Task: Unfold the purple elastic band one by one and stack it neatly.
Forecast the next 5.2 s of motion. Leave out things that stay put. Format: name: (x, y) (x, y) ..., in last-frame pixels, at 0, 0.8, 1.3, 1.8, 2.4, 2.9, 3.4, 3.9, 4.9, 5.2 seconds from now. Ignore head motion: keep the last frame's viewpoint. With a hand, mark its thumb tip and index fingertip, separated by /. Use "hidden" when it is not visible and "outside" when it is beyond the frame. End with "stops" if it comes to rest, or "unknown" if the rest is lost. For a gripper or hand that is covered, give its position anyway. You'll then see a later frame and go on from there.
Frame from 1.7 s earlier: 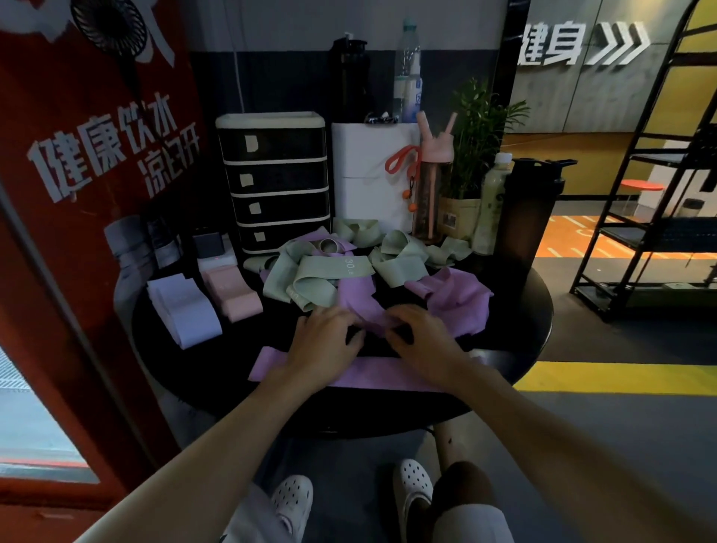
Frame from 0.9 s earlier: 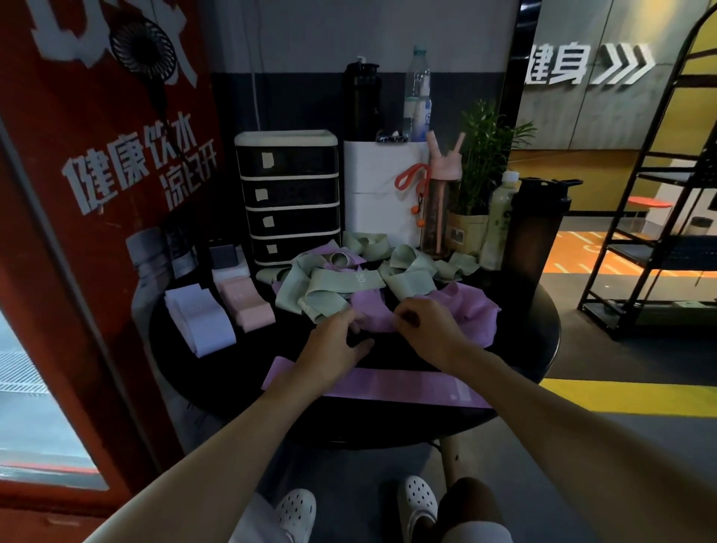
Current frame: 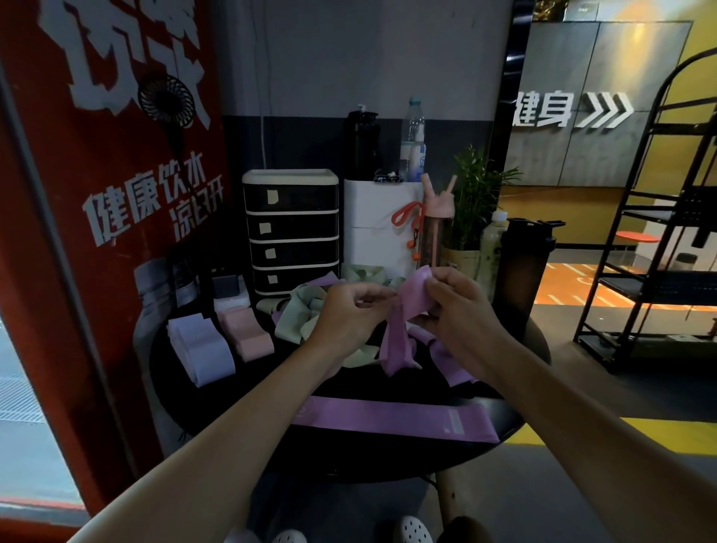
purple elastic band: (401, 319) (398, 334) (436, 351) (442, 347) (425, 297) (414, 317) (394, 307) (389, 286) (407, 335) (385, 385)
pale green elastic band: (356, 354) (356, 354) (365, 363) (358, 340) (344, 338) stops
left hand: (397, 298)/(400, 295) (403, 267)/(407, 264) (388, 383)/(388, 363) (358, 322)/(363, 302) (418, 265)/(424, 261) (420, 224)/(430, 235) (377, 224)/(387, 221) (375, 192)/(382, 200) (349, 353)/(355, 338) (302, 380)/(307, 361)
right hand: (424, 281)/(414, 284) (417, 281)/(414, 285) (462, 304)/(452, 303) (467, 296)/(460, 294) (449, 225)/(458, 213) (435, 221)/(428, 224) (419, 242)/(419, 228) (388, 247)/(385, 252) (489, 293)/(502, 273) (492, 360)/(492, 335)

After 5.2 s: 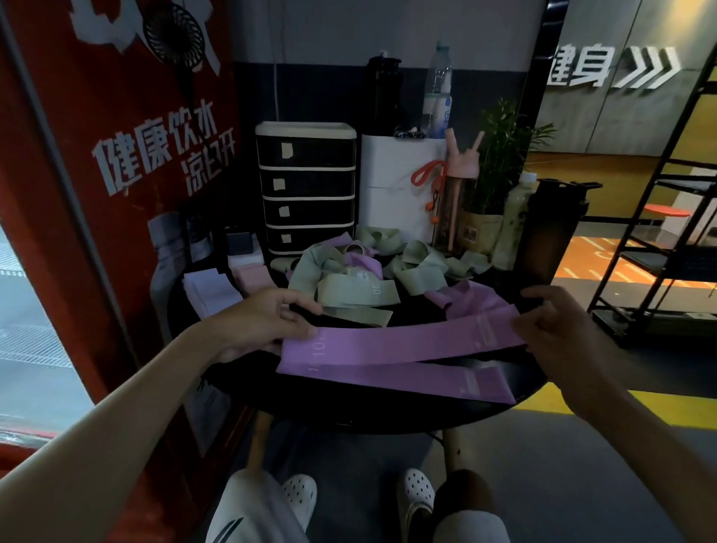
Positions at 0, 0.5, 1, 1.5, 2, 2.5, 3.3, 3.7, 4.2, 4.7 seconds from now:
purple elastic band: (403, 343) (395, 372) (392, 375) (404, 375) stops
purple elastic band: (454, 299) (454, 299) (454, 299) (454, 299) (459, 314) (456, 292) (405, 273) (400, 266) (399, 273) (402, 268)
left hand: (318, 336)/(323, 317) (300, 337)/(297, 323) (304, 343)/(306, 333) (395, 373)/(393, 368) (409, 361)/(404, 356) (406, 362)/(404, 358) (437, 226)/(425, 194) (385, 202)/(383, 229) (381, 196)/(388, 189) (391, 183)/(406, 191)
right hand: (514, 323)/(515, 298) (506, 372)/(503, 348) (498, 377)/(499, 358) (485, 382)/(484, 380) (432, 298)/(440, 299) (439, 262)/(451, 283) (427, 183)/(420, 194) (421, 206)/(418, 198) (420, 188)/(417, 193) (422, 183)/(417, 175)

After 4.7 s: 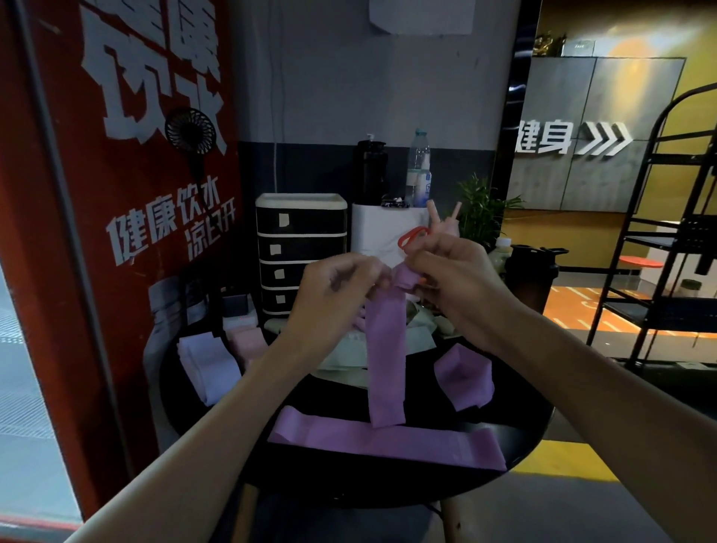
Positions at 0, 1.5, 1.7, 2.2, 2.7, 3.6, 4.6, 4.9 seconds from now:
purple elastic band: (387, 345) (389, 438) (388, 443) (384, 444) (391, 441) stops
purple elastic band: (464, 376) (464, 376) (464, 376) (464, 376) (464, 376) (451, 359) (411, 312) (418, 344)
left hand: (377, 265)/(390, 271) (296, 400)/(288, 393) (290, 401)/(285, 394) (300, 394)/(292, 399) (412, 443)/(407, 438) (414, 351)/(408, 338) (408, 294)/(404, 288) (394, 311)/(401, 313)
right hand: (404, 262)/(399, 255) (491, 421)/(483, 414) (485, 424)/(479, 417) (484, 442)/(477, 422) (477, 417)/(477, 402) (453, 297)/(449, 309) (447, 220)/(433, 229) (451, 239)/(443, 252)

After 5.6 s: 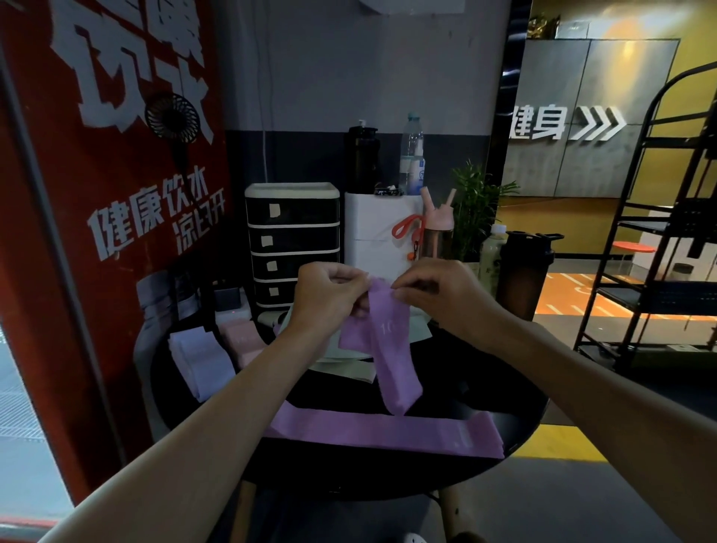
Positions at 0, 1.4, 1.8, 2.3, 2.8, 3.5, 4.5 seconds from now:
purple elastic band: (388, 339) (369, 294) (367, 328) (387, 417) (389, 432) (393, 434) (385, 431)
left hand: (368, 280)/(366, 283) (340, 200)/(348, 209) (282, 250)/(287, 262) (283, 384)/(275, 403) (287, 407)/(276, 419) (380, 442)/(387, 424) (355, 375)/(342, 344)
right hand: (395, 291)/(392, 291) (380, 336)/(376, 325) (435, 385)/(432, 371) (486, 400)/(484, 392) (485, 420)/(485, 417) (463, 457)/(459, 440) (360, 318)/(368, 327)

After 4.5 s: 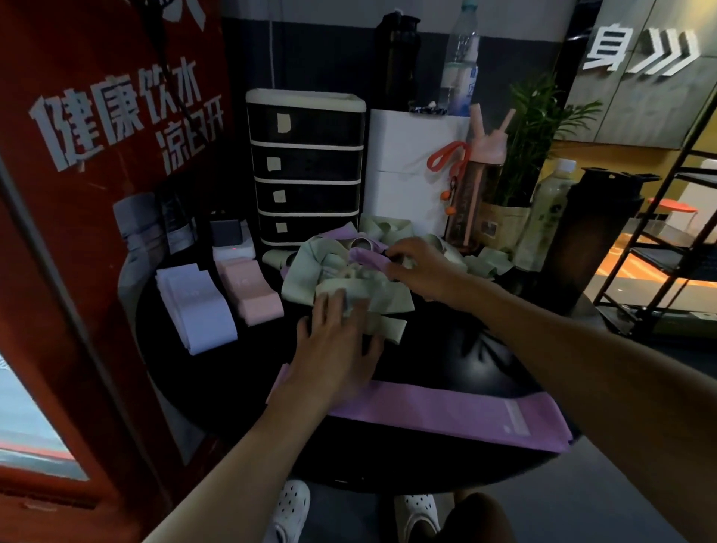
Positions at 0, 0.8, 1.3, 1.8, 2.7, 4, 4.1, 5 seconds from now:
purple elastic band: (339, 233) (373, 228) (408, 199) (439, 280) (432, 272) (417, 395) (416, 399) (422, 406)
left hand: (378, 333)/(363, 294) (375, 329)/(362, 300) (401, 209)/(390, 176) (436, 151)/(441, 161) (406, 124)/(417, 150) (280, 354)/(275, 379) (284, 365)/(275, 388) (351, 415)/(355, 379)
right hand: (386, 265)/(395, 276) (400, 245)/(395, 233) (448, 186)/(420, 155) (509, 172)/(450, 125) (421, 262)/(440, 234) (537, 391)/(541, 382) (538, 395)/(544, 383) (531, 451)/(508, 410)

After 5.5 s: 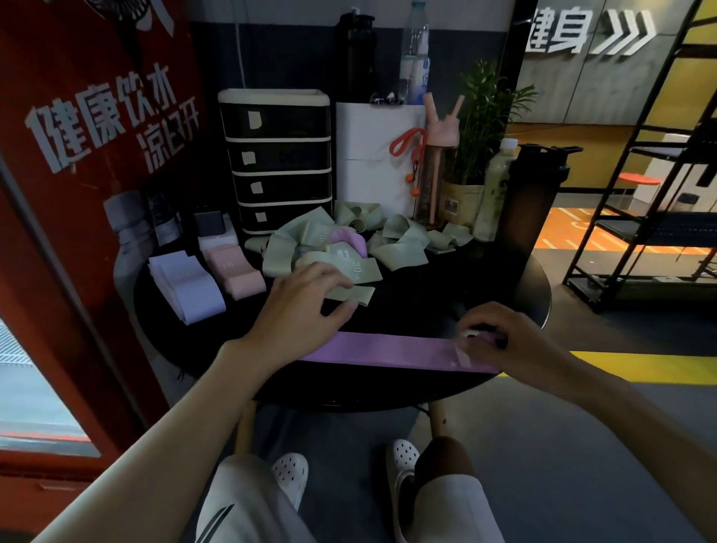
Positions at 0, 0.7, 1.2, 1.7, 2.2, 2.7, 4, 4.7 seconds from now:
purple elastic band: (348, 238) (340, 234) (342, 225) (352, 190) (423, 217) (430, 233) (401, 232) (378, 236)
pale green elastic band: (345, 272) (345, 272) (328, 267) (335, 261) (359, 256) stops
left hand: (357, 299)/(353, 283) (357, 304)/(351, 300) (354, 303)/(348, 297) (346, 290)/(342, 299) (405, 185)/(395, 156) (393, 172)/(408, 176) (383, 121)/(386, 138) (380, 134)/(386, 133)
right hand: (457, 345)/(455, 334) (350, 249)/(345, 251) (361, 233)/(354, 235) (395, 150)/(382, 153) (426, 113)/(419, 97) (448, 150)/(437, 119) (418, 139)/(415, 145) (394, 142)/(393, 138)

